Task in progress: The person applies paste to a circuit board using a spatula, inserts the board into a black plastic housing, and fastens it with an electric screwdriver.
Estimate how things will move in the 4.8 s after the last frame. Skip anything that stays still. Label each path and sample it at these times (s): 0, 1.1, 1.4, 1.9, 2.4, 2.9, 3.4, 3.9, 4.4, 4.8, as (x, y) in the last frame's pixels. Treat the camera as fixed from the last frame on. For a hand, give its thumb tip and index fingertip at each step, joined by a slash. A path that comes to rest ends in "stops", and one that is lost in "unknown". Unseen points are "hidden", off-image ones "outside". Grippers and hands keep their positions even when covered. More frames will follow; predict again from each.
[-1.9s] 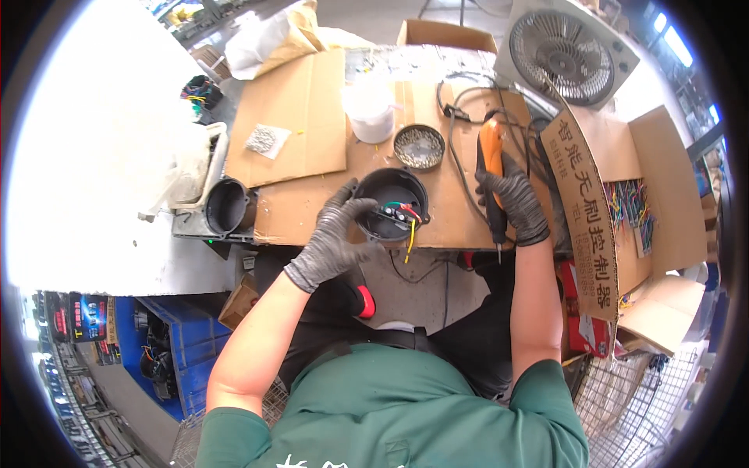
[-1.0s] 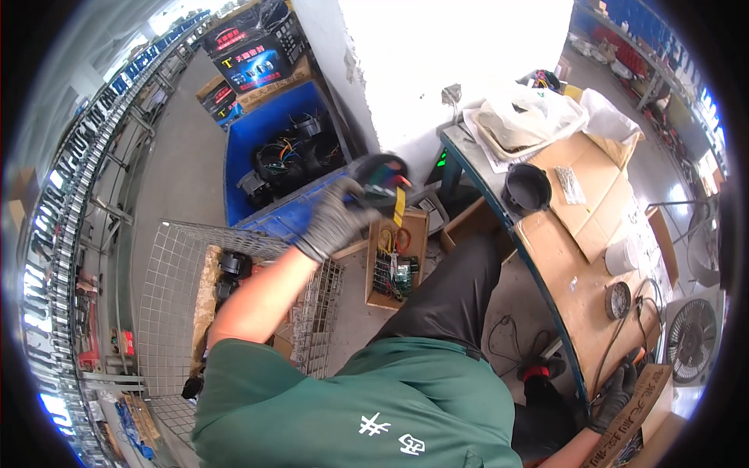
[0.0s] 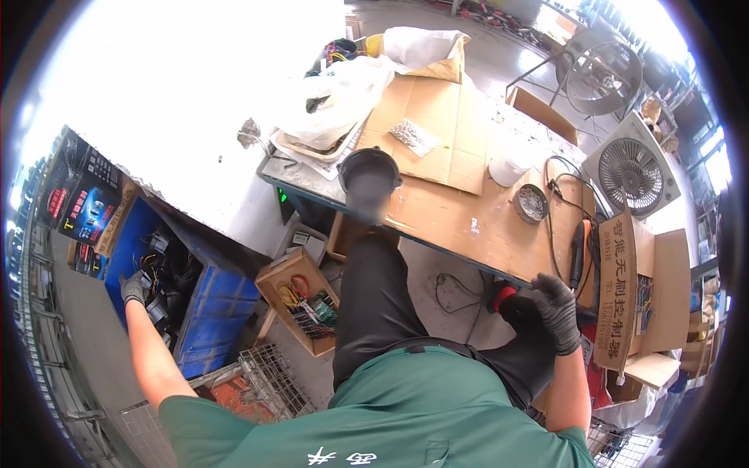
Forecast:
black round plastic housing: (369, 175) (419, 201) (503, 233) (509, 237) stops
black round plastic housing: hidden hidden hidden hidden hidden (264, 449) (267, 443) (271, 442) (252, 436) (291, 351)
left hand: (136, 268)/(127, 266) (390, 193)/(393, 171) (476, 224)/(474, 207) (486, 219)/(482, 206) (273, 286)/(279, 287) (189, 441)/(198, 442) (273, 432)/(266, 441) (270, 427)/(271, 432) (253, 439)/(252, 431) (296, 358)/(236, 335)
right hand: (535, 292)/(539, 277) (469, 311)/(465, 298) (471, 309)/(470, 296) (466, 315)/(460, 313) (477, 305)/(472, 304) (485, 303)/(483, 301) (490, 308)/(486, 302) (492, 313)/(489, 311) (505, 310)/(498, 300) (556, 349)/(555, 331)

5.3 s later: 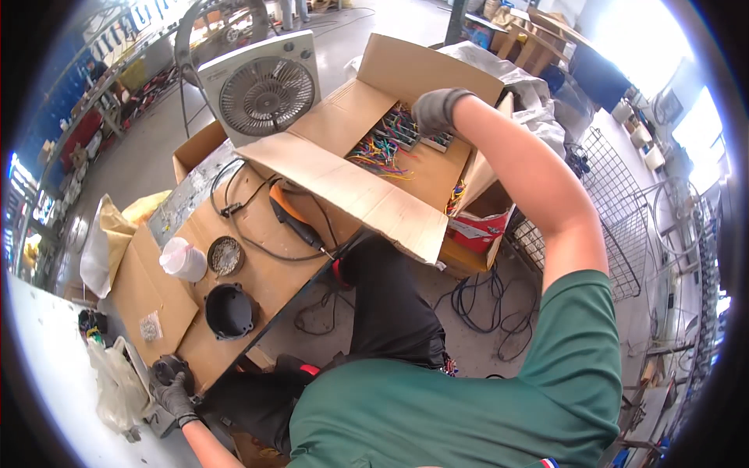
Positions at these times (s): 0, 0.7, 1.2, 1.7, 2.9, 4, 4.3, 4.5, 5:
green circuit board with colored wires: hidden hidden (424, 124) (233, 341) (256, 348) (276, 309) (264, 312) (239, 328) (257, 369)
bunch of green wired circuit boards: hidden hidden (420, 122) (235, 333) (252, 358) (191, 313) (183, 326) stops
left hand: (181, 378)/(150, 365) (203, 393)/(177, 384) (235, 387)/(208, 372) (252, 372)/(235, 327) (260, 359)/(251, 340) (175, 312)/(161, 311) (169, 332)/(159, 322) (251, 344)/(228, 326) (266, 379)/(255, 372)
right hand: (426, 128)/(427, 124) (428, 137)/(432, 130) (415, 97)/(418, 96) (235, 327)/(233, 312) (245, 329)/(244, 337) (272, 296)/(261, 300) (265, 304)/(253, 303) (258, 335)/(243, 306) (262, 372)/(244, 355)

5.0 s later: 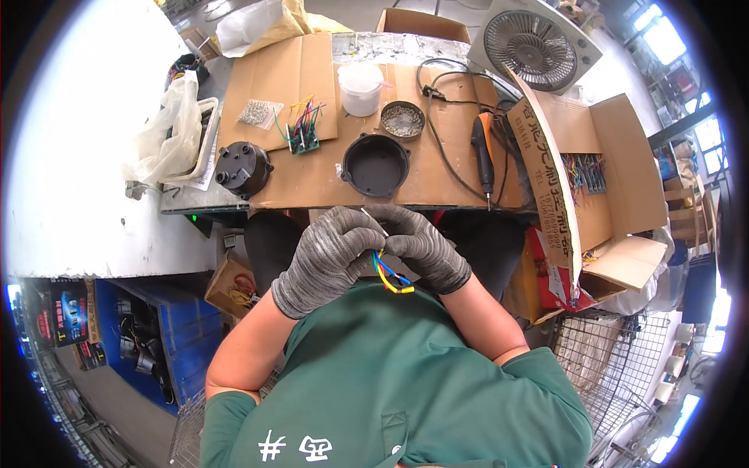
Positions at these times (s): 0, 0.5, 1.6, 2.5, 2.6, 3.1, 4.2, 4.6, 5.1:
green circuit board with colored wires: (377, 238) (379, 251) (380, 234) (354, 215) (338, 212) (317, 216) (322, 215) (321, 215) (318, 205)
left hand: (375, 252)/(381, 240) (359, 258)/(353, 252) (338, 222)/(347, 219) (341, 211)/(349, 211) (322, 211)/(327, 207) (305, 212)/(307, 209) (305, 211)/(313, 214) (307, 208)/(317, 212) (299, 201)/(320, 197)
right hand: (387, 246)/(362, 213) (394, 286)/(370, 218) (377, 271)/(392, 195) (368, 243)/(366, 174) (379, 160)/(385, 111) (381, 80)/(386, 84) (393, 86)/(388, 82) (399, 93)/(393, 85) (406, 93)/(397, 95)

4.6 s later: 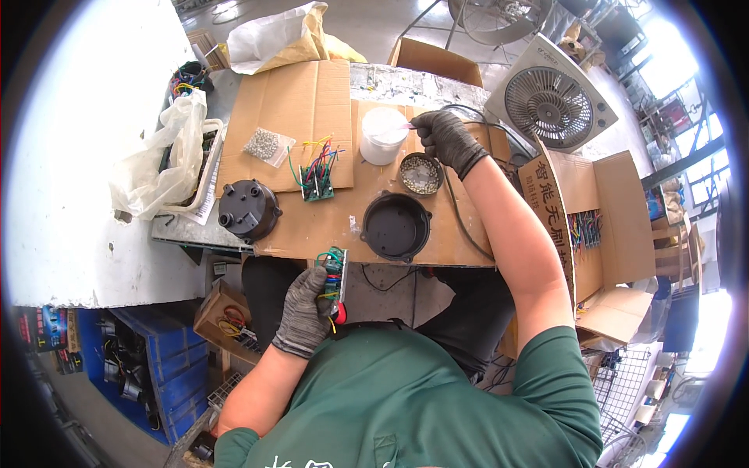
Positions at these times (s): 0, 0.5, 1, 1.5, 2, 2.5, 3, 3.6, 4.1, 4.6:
green circuit board with colored wires: (334, 274) (330, 262) (343, 256) (342, 269) (344, 270) (339, 266) (320, 255) (383, 234) (422, 223) (401, 213)
pink plastic spatula: (401, 126) (400, 146) (373, 261) (386, 241) (394, 235) (398, 209) (393, 128) (407, 137) stops
left hand: (320, 266)/(329, 270) (311, 257)/(331, 252) (330, 266)/(344, 241) (322, 264)/(348, 261) (322, 263)/(342, 275) (318, 259)/(335, 274) (301, 255)/(320, 268) (363, 254)/(364, 239) (377, 245)/(377, 220) (377, 228)/(394, 203)
right hand: (414, 141)/(409, 132) (433, 153)/(422, 153) (415, 247)/(403, 233) (421, 238)/(413, 223) (431, 231)/(422, 218) (438, 204)/(427, 193) (399, 123)/(401, 115) (393, 266)/(380, 257) (441, 240)/(431, 251) (426, 234)/(417, 235)

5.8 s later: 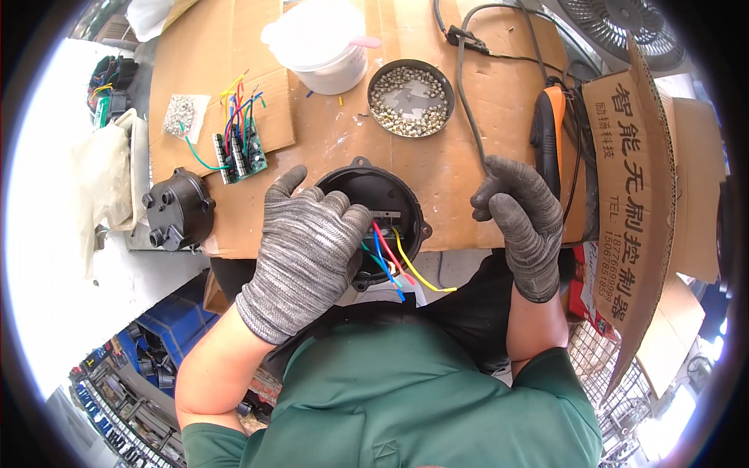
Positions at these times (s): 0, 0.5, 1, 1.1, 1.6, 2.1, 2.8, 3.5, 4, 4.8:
orange and black electric screwdriver: (547, 143) (549, 149) (519, 136) (519, 142) (525, 153) (554, 307) (541, 322) (560, 288) (558, 246) (528, 232)
small silver screw: hidden hidden hidden hidden hidden (327, 328) (365, 319) (351, 328) hidden hidden
left hand: (352, 246)/(360, 223) (329, 232)/(363, 196) (373, 94)/(381, 89) (378, 89)/(383, 86) (317, 55)/(328, 49) (312, 330)/(323, 312) (356, 326)/(363, 306) (338, 309)/(345, 268) (354, 253)/(361, 223) (353, 244)/(354, 231)
right hand: (492, 200)/(488, 161) (550, 187)/(559, 154) (552, 143)/(561, 119) (560, 150)/(571, 129) (571, 194)/(535, 182) (492, 385)/(528, 282) (540, 399)/(606, 273) (601, 355)/(645, 216) (485, 274)/(546, 124) (425, 266)/(482, 109)

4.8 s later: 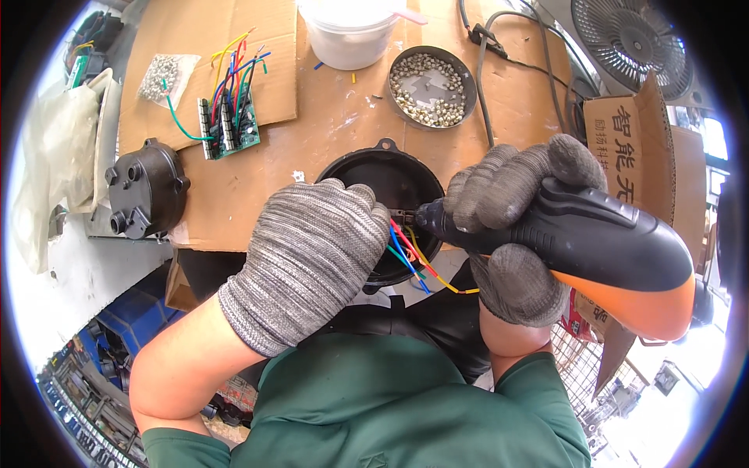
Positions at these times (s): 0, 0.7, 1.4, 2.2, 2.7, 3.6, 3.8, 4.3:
orange and black electric screwdriver: (568, 238) (538, 241) (472, 170) (582, 333) (522, 391) (533, 353) (534, 369) (542, 350)
green circuit board with colored wires: (398, 222) hidden hidden (374, 225) stops
small silver screw: hidden hidden hidden (233, 258) (356, 329) (351, 320) (353, 321) (347, 312)
left hand: (357, 240)/(358, 225) (361, 224)/(351, 207) (364, 193)/(357, 183) (257, 272)/(251, 205) (317, 319)/(333, 307) (338, 320)/(367, 301) (345, 326)/(364, 305) (334, 314)/(367, 268)
right hand: (513, 271)/(549, 111) (410, 277)/(432, 124) (357, 222)/(349, 135) (648, 379)/(703, 283) (561, 428)/(631, 315) (579, 389)/(638, 260) (577, 406)/(649, 283) (628, 405)/(706, 210)

